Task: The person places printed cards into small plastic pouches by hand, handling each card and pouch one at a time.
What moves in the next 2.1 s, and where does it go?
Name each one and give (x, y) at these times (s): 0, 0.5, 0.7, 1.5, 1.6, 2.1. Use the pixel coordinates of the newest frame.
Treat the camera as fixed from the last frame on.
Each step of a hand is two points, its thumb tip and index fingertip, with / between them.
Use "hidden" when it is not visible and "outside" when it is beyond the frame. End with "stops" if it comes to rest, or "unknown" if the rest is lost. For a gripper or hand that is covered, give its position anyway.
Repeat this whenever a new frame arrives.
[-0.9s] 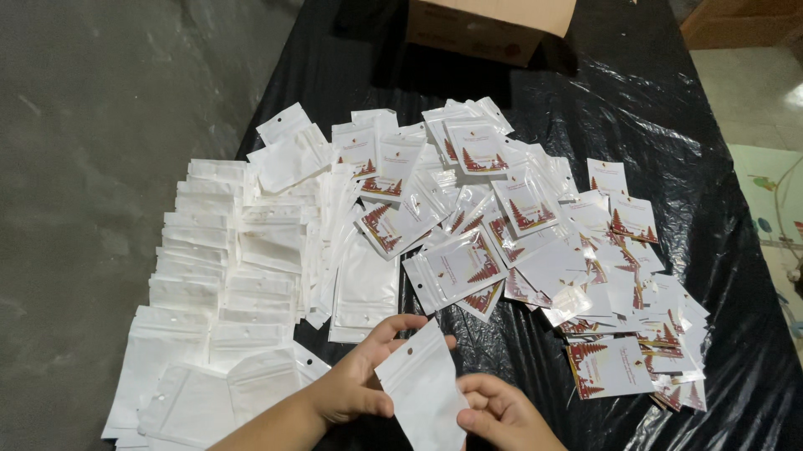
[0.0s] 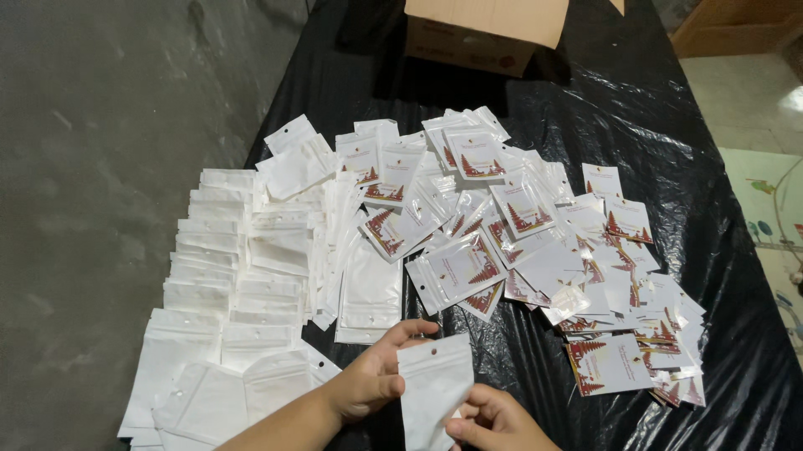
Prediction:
white plastic zip pouch: (435, 393) (423, 392) (421, 390) (426, 402) (431, 416) (436, 435)
left hand: (399, 386)/(434, 326) (389, 389)/(435, 325) (392, 379)/(429, 316) (412, 381)/(449, 342) (423, 403)/(459, 359) (431, 435)/(467, 394)
right hand: (448, 426)/(440, 410) (444, 426)/(431, 408) (445, 424)/(430, 404) (475, 393)/(470, 367) (479, 397)/(475, 364) (462, 414)/(466, 398)

